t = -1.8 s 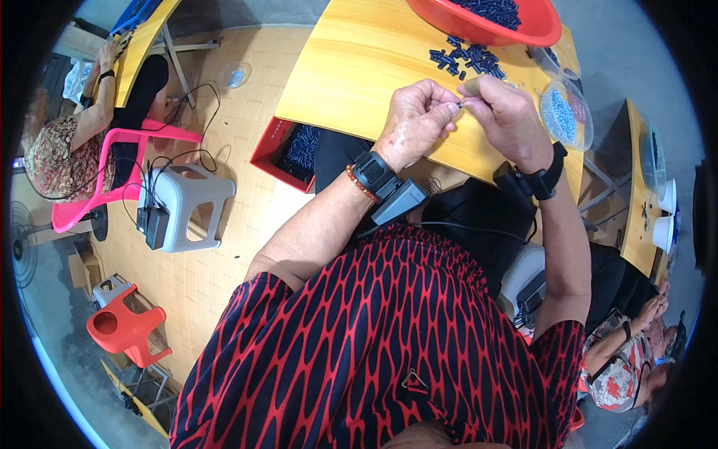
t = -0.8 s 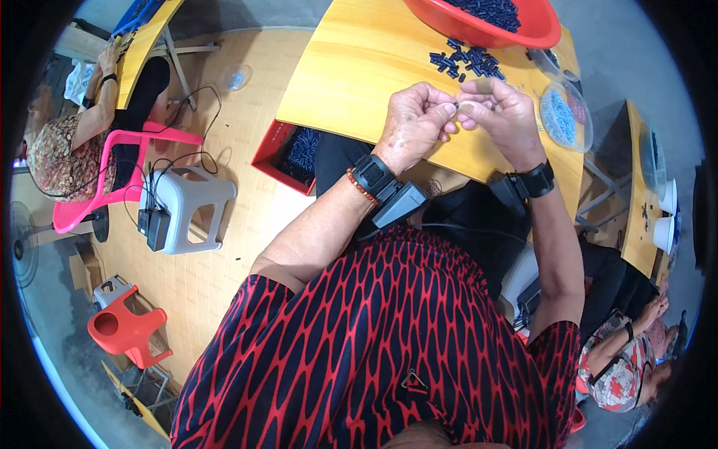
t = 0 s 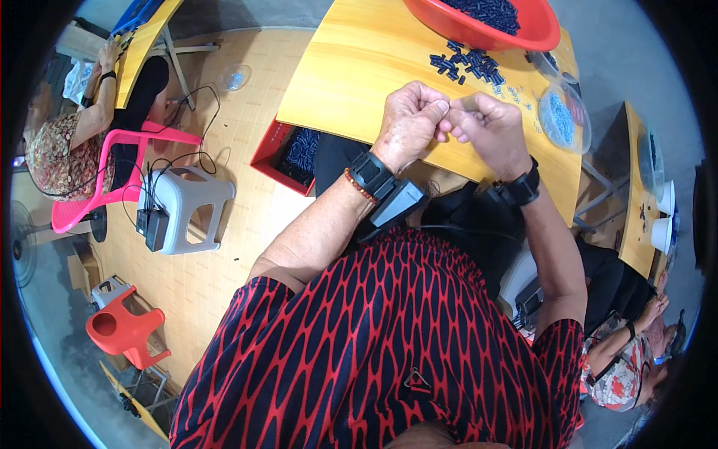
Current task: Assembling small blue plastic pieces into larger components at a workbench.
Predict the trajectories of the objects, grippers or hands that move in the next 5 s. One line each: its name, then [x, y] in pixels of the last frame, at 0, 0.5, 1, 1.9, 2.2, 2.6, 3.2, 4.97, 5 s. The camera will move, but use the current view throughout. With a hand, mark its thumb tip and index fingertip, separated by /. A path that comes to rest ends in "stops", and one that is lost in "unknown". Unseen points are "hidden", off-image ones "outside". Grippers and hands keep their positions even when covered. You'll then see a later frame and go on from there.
dark blue plastic piece: [448, 103] [436, 90] [439, 90] [452, 101] [453, 102] [453, 103] [454, 109] [458, 101] [459, 101]
dark blue plastic piece: hidden [453, 77] [456, 102] [467, 105] [460, 99] [457, 99] hidden hidden hidden
left hand: [446, 101]/[444, 101] [433, 86]/[438, 87] [438, 92]/[439, 88] [449, 102]/[451, 101] [450, 104]/[451, 102] [448, 104]/[451, 104] [451, 107]/[453, 108] stops
right hand: [455, 114]/[455, 114] [460, 83]/[459, 77] [467, 105]/[468, 103] [475, 106]/[470, 96] [468, 101]/[464, 91] [465, 104]/[462, 94] [464, 112]/[457, 103] [457, 118]/[460, 99] [453, 123]/[457, 100]

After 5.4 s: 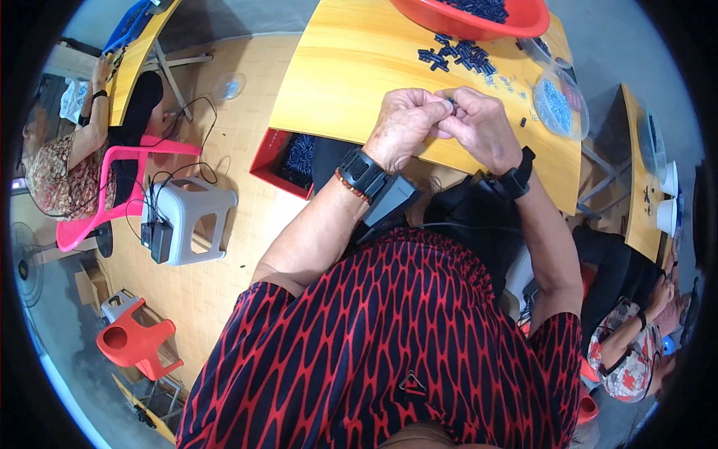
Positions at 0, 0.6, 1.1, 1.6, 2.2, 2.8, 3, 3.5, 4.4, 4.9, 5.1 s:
dark blue plastic piece: [451, 101] [422, 83] [393, 68] hidden hidden hidden hidden hidden hidden hidden hidden
dark blue plastic piece: [523, 121] hidden hidden hidden [499, 115] [460, 131] [457, 125] [445, 103] stops
tiny spring insert with light blue tip: hidden hidden hidden hidden hidden hidden hidden [491, 80] [457, 102] [444, 100] [444, 100]
left hand: [447, 105]/[449, 112] [427, 100]/[429, 107] [388, 75]/[390, 74] [243, 122]/[248, 126] [227, 123]/[213, 125] [455, 130]/[460, 121] [452, 126]/[457, 115] [442, 106]/[447, 103] [438, 103]/[436, 98] [443, 105]/[442, 100] [443, 103]/[442, 101]
right hand: [444, 119]/[446, 107] [518, 147]/[528, 130] [558, 190]/[553, 169] [536, 137]/[535, 122] [499, 123]/[500, 102] [463, 131]/[466, 114] [470, 119]/[468, 107] [498, 83]/[499, 83] [464, 101]/[459, 94] [449, 98]/[445, 89] [450, 99]/[446, 91]

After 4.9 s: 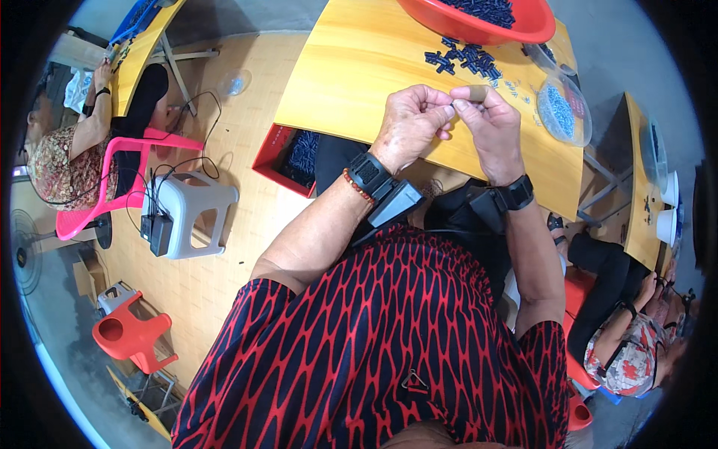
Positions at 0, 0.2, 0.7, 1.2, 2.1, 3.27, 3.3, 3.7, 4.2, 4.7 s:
dark blue plastic piece: hidden hidden hidden hidden [459, 65] hidden hidden [456, 93] [453, 96] hidden
right hand: [459, 102]/[455, 94] [459, 103]/[456, 96] [464, 103]/[460, 98] [466, 110]/[462, 104] [466, 70]/[463, 63] [472, 87]/[469, 82] [471, 88]/[466, 83] [465, 95]/[459, 84] [460, 98]/[455, 89] [457, 111]/[451, 101]

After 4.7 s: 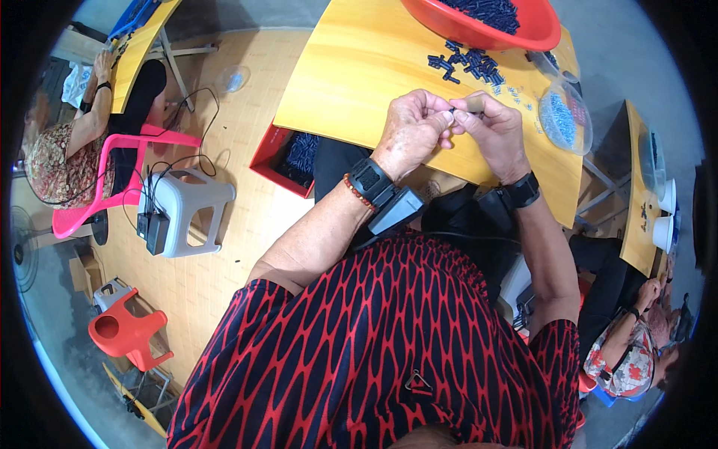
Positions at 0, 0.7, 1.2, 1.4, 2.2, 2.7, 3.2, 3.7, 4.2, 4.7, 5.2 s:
dark blue plastic piece: [451, 111] [457, 105] [459, 107] [458, 110] [457, 106] [440, 90] [420, 74] hidden hidden hidden hidden
dark blue plastic piece: [454, 80] [454, 80] [454, 80] [454, 80] [454, 80] [454, 80] [454, 80] [460, 81] [467, 131] [470, 129] [444, 100]
left hand: [452, 111]/[451, 111] [452, 106]/[455, 110] [457, 112]/[456, 114] [454, 111]/[457, 115] [454, 111]/[456, 116] [453, 114]/[455, 123] [426, 86]/[427, 89] [255, 115]/[260, 120] [252, 106]/[248, 105] [465, 124]/[464, 123] [436, 97]/[445, 99]
right hand: [459, 115]/[454, 104] [451, 122]/[452, 98] [468, 106]/[468, 106] [467, 108]/[465, 108] [458, 128]/[461, 108] [455, 133]/[455, 120] [462, 97]/[468, 83] [467, 87]/[471, 83] [474, 131]/[478, 127] [473, 137]/[476, 130] [500, 98]/[500, 93]

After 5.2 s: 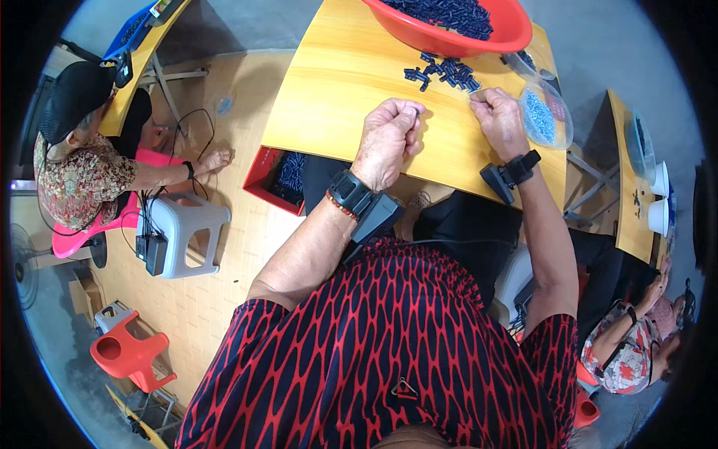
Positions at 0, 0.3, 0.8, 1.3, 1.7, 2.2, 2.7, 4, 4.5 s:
tiny spring insert with light blue tip: hidden hidden [473, 109] [443, 122] [435, 118] [442, 118] [432, 115] [427, 116] hidden
left hand: [413, 109]/[422, 110] [416, 112]/[422, 109] [420, 115]/[422, 110] [423, 119]/[423, 114] [424, 119]/[427, 113] [415, 108]/[415, 106] [416, 114]/[415, 110] [423, 119]/[417, 116] [414, 111]/[412, 103]
right hand: [478, 104]/[478, 99] [478, 109]/[478, 106] [478, 114]/[479, 112] [451, 125]/[446, 117] [447, 122]/[443, 107] [448, 121]/[448, 108] [439, 117]/[440, 106] [438, 124]/[436, 121] [436, 83]/[439, 79]

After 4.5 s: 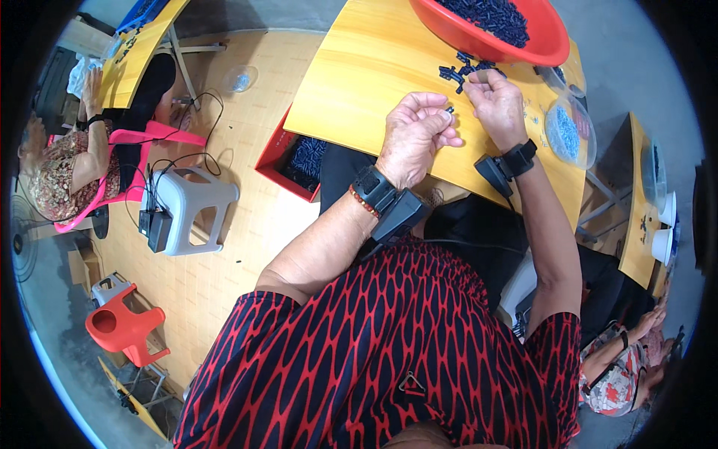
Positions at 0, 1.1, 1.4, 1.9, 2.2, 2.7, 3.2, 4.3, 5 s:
dark blue plastic piece: [450, 110] [453, 112] [453, 111] [460, 114] [459, 115] [459, 116] [457, 117] [462, 125] hidden
dark blue plastic piece: [463, 81] [460, 109] [459, 119] [473, 109] [468, 114] [464, 114] hidden hidden hidden
left hand: [447, 112]/[445, 103] [448, 114]/[453, 111] [447, 112]/[453, 110] [456, 116]/[459, 113] [456, 118]/[459, 114] [456, 119]/[458, 117] [455, 120]/[458, 117] [457, 128]/[459, 133] [390, 68]/[390, 70]
right hand: [469, 84]/[472, 81] [463, 118]/[461, 119] [464, 125]/[460, 118] [482, 115]/[479, 106] [478, 115]/[471, 106] [472, 113]/[467, 106] [466, 118]/[461, 113] [456, 142]/[465, 135] [470, 118]/[470, 101]

